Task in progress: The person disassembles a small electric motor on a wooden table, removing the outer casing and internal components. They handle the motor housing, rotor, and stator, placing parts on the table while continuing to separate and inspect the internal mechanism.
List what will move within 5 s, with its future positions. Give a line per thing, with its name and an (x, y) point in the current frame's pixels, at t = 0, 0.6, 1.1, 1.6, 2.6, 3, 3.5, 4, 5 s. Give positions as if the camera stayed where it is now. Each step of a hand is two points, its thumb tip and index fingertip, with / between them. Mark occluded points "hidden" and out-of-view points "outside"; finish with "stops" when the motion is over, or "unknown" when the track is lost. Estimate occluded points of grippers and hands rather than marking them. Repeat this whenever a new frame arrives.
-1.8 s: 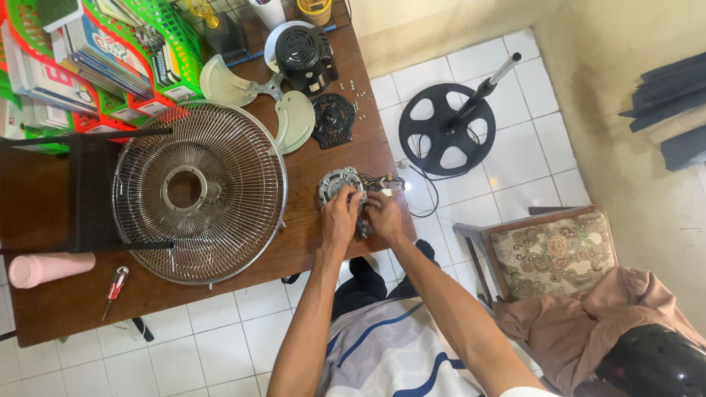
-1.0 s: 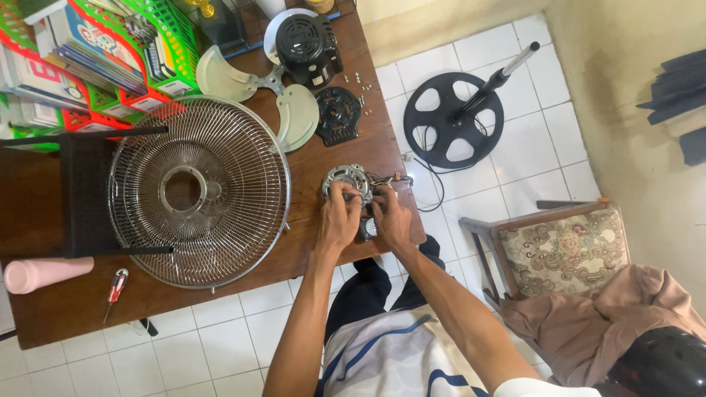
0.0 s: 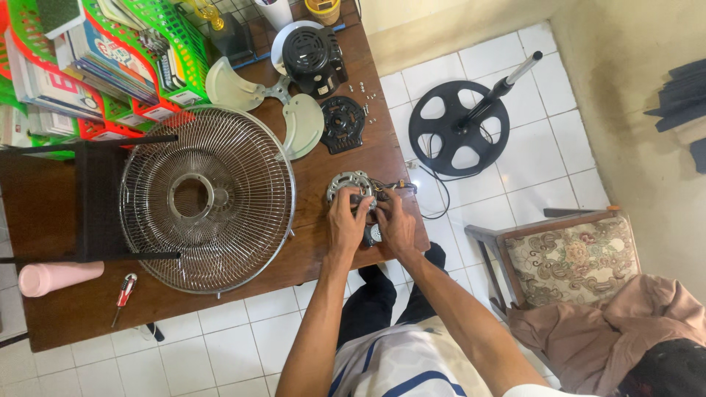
left hand: (370, 197)/(359, 188) (362, 202)/(364, 177) (360, 198)/(359, 175) (363, 201)/(364, 174) (361, 198)/(362, 179) (363, 202)/(360, 187) stops

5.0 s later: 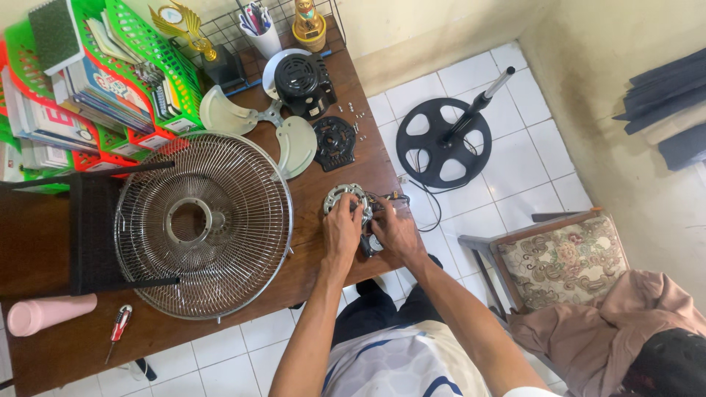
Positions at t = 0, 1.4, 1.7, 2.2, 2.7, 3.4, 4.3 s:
left hand: (363, 206)/(355, 201) (379, 212)/(372, 209) (377, 211)/(370, 209) (376, 215)/(368, 212) (378, 215)/(370, 212) (377, 221)/(373, 210) (378, 221)/(374, 209)
right hand: (374, 222)/(380, 199) (399, 170)/(391, 161) (381, 151)/(374, 143) (364, 139)/(360, 137) (371, 145)/(373, 141) (373, 223)/(374, 212) (378, 226)/(377, 211)

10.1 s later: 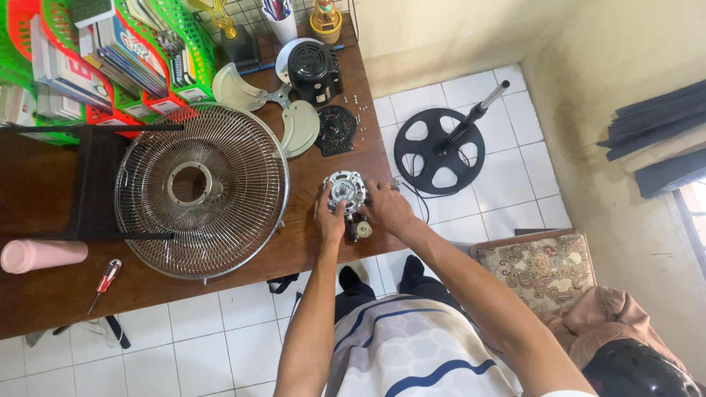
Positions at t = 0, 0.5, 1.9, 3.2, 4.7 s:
left hand: (344, 202)/(328, 182) (344, 203)/(328, 183) (314, 160)/(314, 158) (314, 169)/(306, 164) (369, 213)/(369, 210)
right hand: (363, 206)/(372, 191) (376, 203)/(370, 196) (350, 149)/(346, 152) (357, 155)/(357, 151) (374, 200)/(372, 198)

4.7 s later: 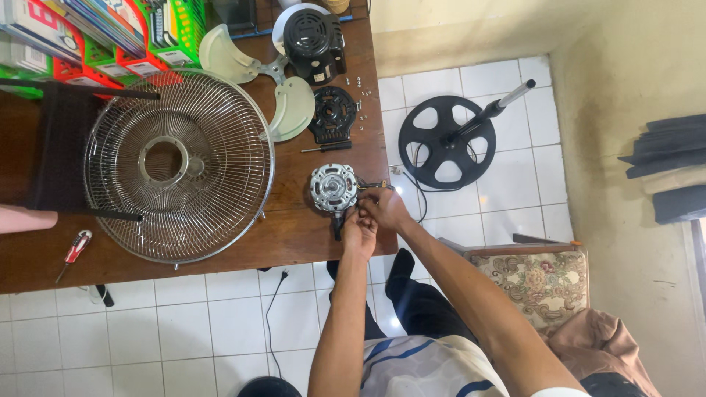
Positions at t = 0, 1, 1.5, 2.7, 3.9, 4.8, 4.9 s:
small metal fastener: hidden hidden (350, 210) (295, 237) (319, 228) (368, 135) (364, 129)
left hand: (359, 210)/(360, 207) (357, 212)/(365, 203) (345, 217)/(347, 206) (286, 248)/(297, 241) (314, 238)/(312, 211) (351, 162)/(341, 147) (353, 167)/(343, 151)
right hand: (363, 201)/(362, 197) (356, 204)/(361, 200) (353, 217)/(355, 211) (299, 246)/(291, 247) (332, 233)/(332, 222) (369, 135)/(372, 135) (368, 131)/(370, 131)

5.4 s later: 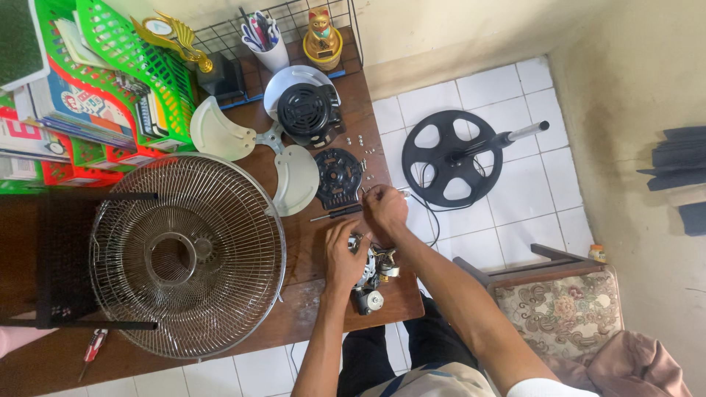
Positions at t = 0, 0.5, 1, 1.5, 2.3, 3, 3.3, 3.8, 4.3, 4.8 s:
silver electric fan motor: (359, 265) (359, 265) (359, 265) (344, 264) (344, 271) (347, 267) stops
left hand: (369, 235)/(358, 220) (367, 235)/(357, 223) (334, 252)/(327, 242) (331, 256)/(328, 245) (341, 256)/(338, 250) (342, 255)/(339, 249) (343, 254)/(338, 249) (345, 254)/(334, 248) (341, 252)/(327, 247) (345, 254)/(327, 241)
right hand: (369, 192)/(372, 194) (369, 193)/(372, 196) (382, 219)/(385, 216) (349, 258)/(372, 237) (346, 260)/(368, 240) (346, 258)/(369, 240) (346, 259)/(369, 242) (347, 261)/(372, 245) (350, 258)/(373, 243) (354, 258)/(369, 246)

